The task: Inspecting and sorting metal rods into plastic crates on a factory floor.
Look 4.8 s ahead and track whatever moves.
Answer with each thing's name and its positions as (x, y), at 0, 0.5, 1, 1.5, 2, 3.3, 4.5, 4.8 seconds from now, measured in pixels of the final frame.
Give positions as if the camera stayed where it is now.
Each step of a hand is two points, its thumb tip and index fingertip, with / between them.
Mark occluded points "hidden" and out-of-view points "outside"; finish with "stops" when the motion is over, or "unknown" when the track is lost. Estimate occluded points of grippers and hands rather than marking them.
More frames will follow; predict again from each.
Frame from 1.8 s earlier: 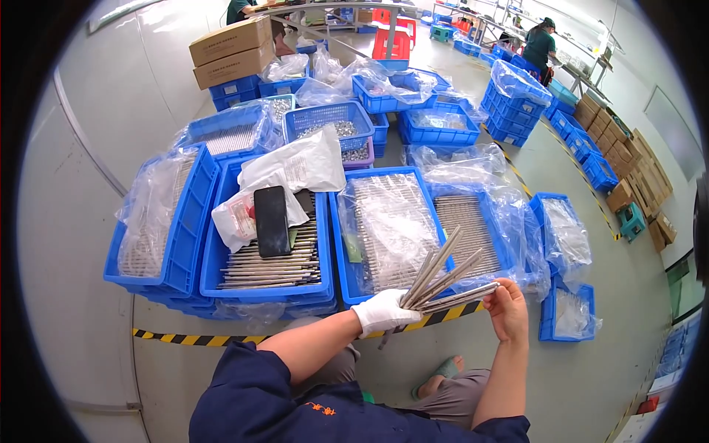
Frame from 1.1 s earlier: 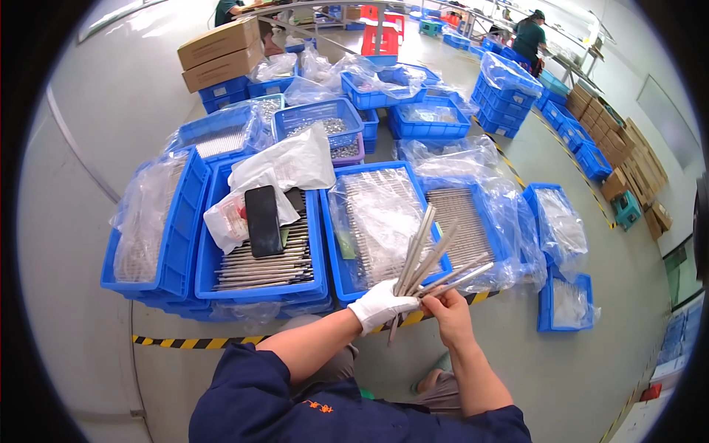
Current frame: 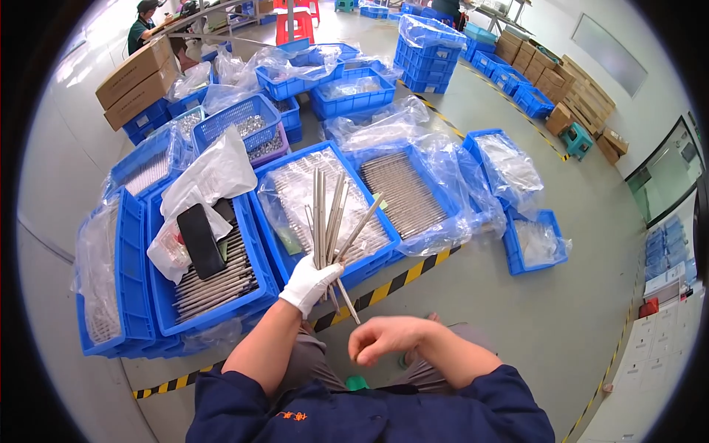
bundle of steel rods: (326, 241) (355, 269) (355, 270) (351, 268) (338, 263) (344, 263) (348, 265) (337, 263)
single steel rod: hidden (399, 267) (397, 262) (401, 256) (411, 249) hidden hidden hidden
left hand: (341, 268)/(341, 261) (367, 295)/(368, 288) (367, 292)/(369, 287) (367, 281)/(369, 279) (356, 272)/(357, 271) (362, 282)/(364, 270) (365, 288)/(366, 280) (358, 280)/(359, 271)
right hand: (360, 362)/(358, 361) (436, 241)/(430, 239) (383, 274)/(381, 265) (378, 274)/(375, 266) (399, 257)/(396, 250) (406, 244)/(400, 245) (373, 278)/(367, 275) (387, 270)/(379, 274)

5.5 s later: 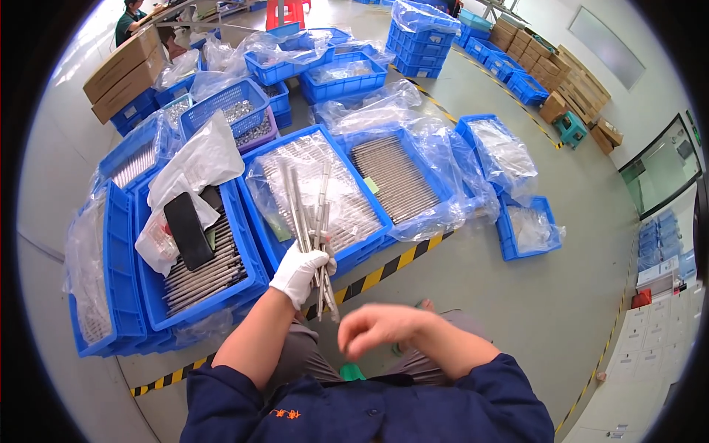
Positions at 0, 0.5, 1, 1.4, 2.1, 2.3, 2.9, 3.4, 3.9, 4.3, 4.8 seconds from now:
bundle of steel rods: (312, 241) (348, 266) (348, 268) (344, 273) (331, 260) (323, 252) (349, 282) (352, 288) (345, 288) (332, 261) (318, 249)
single steel rod: hidden (390, 252) (387, 252) (392, 240) (356, 300) (342, 287) hidden hidden hidden hidden hidden
single steel rod: hidden hidden hidden hidden hidden hidden hidden (386, 258) (387, 246) (367, 271) (339, 288)
left hand: (326, 255)/(329, 238) (359, 294)/(367, 283) (362, 293)/(366, 281) (364, 285)/(366, 278) (358, 269)/(361, 255) (349, 260)/(348, 242) (369, 296)/(368, 294) (372, 301)/(370, 300) (371, 291)/(370, 290) (352, 264)/(354, 249) (338, 254)/(336, 237)
right hand: (351, 354)/(345, 350) (438, 220)/(431, 218) (371, 269)/(368, 261) (375, 258)/(370, 252) (354, 296)/(347, 299) (338, 330)/(335, 336) (423, 218)/(417, 218) (391, 251)/(387, 247) (371, 266)/(366, 262) (366, 274)/(360, 281) (342, 335)/(336, 339)

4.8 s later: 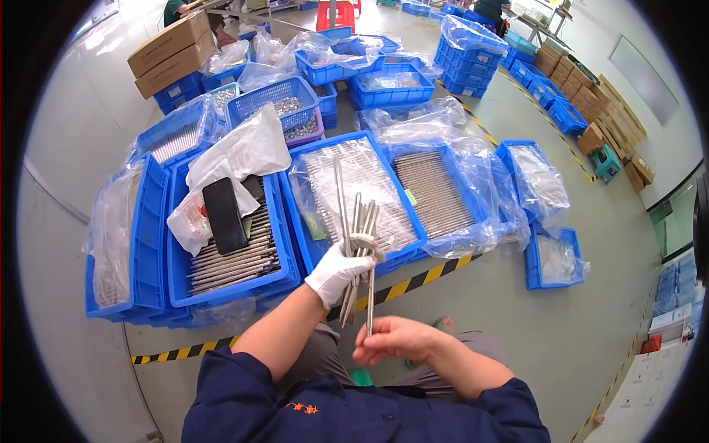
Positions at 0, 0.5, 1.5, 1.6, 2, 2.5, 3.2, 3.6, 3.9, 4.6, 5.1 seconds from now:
bundle of steel rods: (356, 253) (387, 301) (374, 316) (377, 315) (358, 269) (368, 271) (337, 249) (365, 263) (381, 292) (392, 366) (391, 368)
single steel rod: hidden (405, 265) (411, 265) (416, 262) (430, 263) (389, 310) hidden hidden hidden hidden hidden
left hand: (375, 260)/(375, 244) (390, 318)/(402, 314) (396, 318)/(399, 314) (401, 317)/(406, 309) (381, 267)/(375, 225) (388, 266)/(389, 268) (336, 218)/(342, 222) (380, 277)/(375, 263) (411, 310)/(401, 294) (398, 392)/(401, 387) (394, 401)/(403, 391)
right hand: (366, 339)/(359, 343) (469, 235)/(461, 233) (395, 284)/(393, 281) (402, 276)/(400, 274) (439, 253)/(428, 257) (390, 288)/(378, 296) (414, 291)/(409, 289) (408, 274)/(375, 267) (411, 288)/(393, 275) (426, 365)/(370, 330) (400, 343)/(385, 351)

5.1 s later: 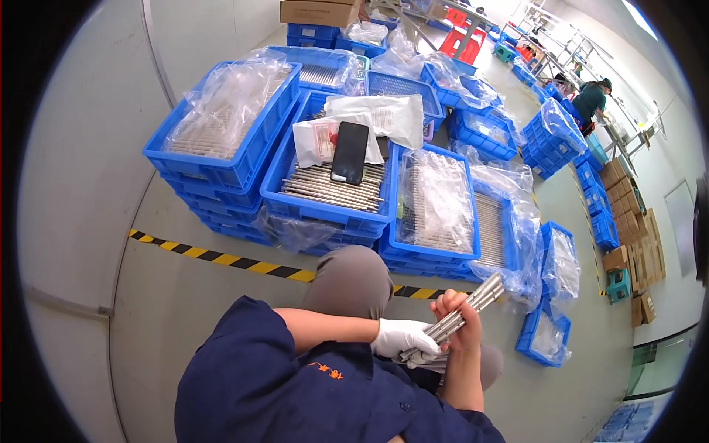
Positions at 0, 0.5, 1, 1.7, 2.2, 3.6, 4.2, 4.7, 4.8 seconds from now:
bundle of steel rods: (449, 323) (359, 223) (314, 122) (316, 54) (322, 87) (313, 87) (320, 87) hidden hidden
left hand: (440, 352)/(442, 351) (364, 263)/(364, 256) (325, 150)/(318, 144) (313, 63)/(305, 63) (326, 95)/(320, 98) (310, 86)/(306, 86) (309, 104)/(325, 89) (321, 84)/(333, 69) (330, 73)/(339, 58)
right hand: (467, 303)/(452, 307) (443, 275)/(433, 267) (393, 171)/(402, 169) (389, 187)/(398, 188) (390, 197)/(400, 199) (389, 197)/(399, 198) (387, 199)/(398, 204) (382, 195)/(391, 198) (378, 189)/(387, 191)

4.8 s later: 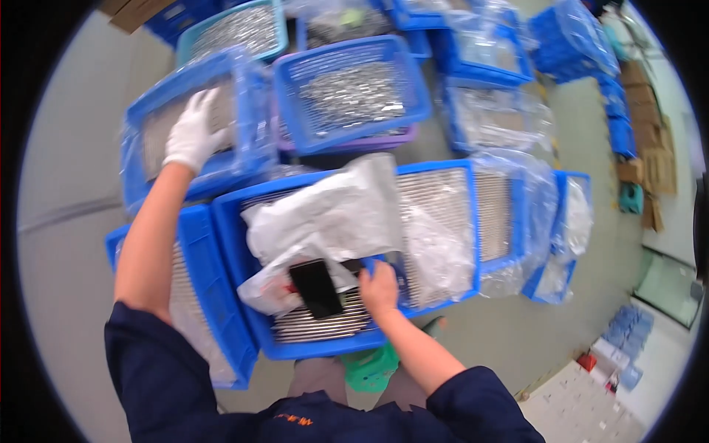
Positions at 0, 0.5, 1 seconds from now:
left hand: (219, 128)/(215, 89) (348, 178)/(376, 143) (481, 344)/(504, 332)
right hand: (364, 271)/(374, 263) (350, 256)/(361, 252) (457, 352)/(451, 346)

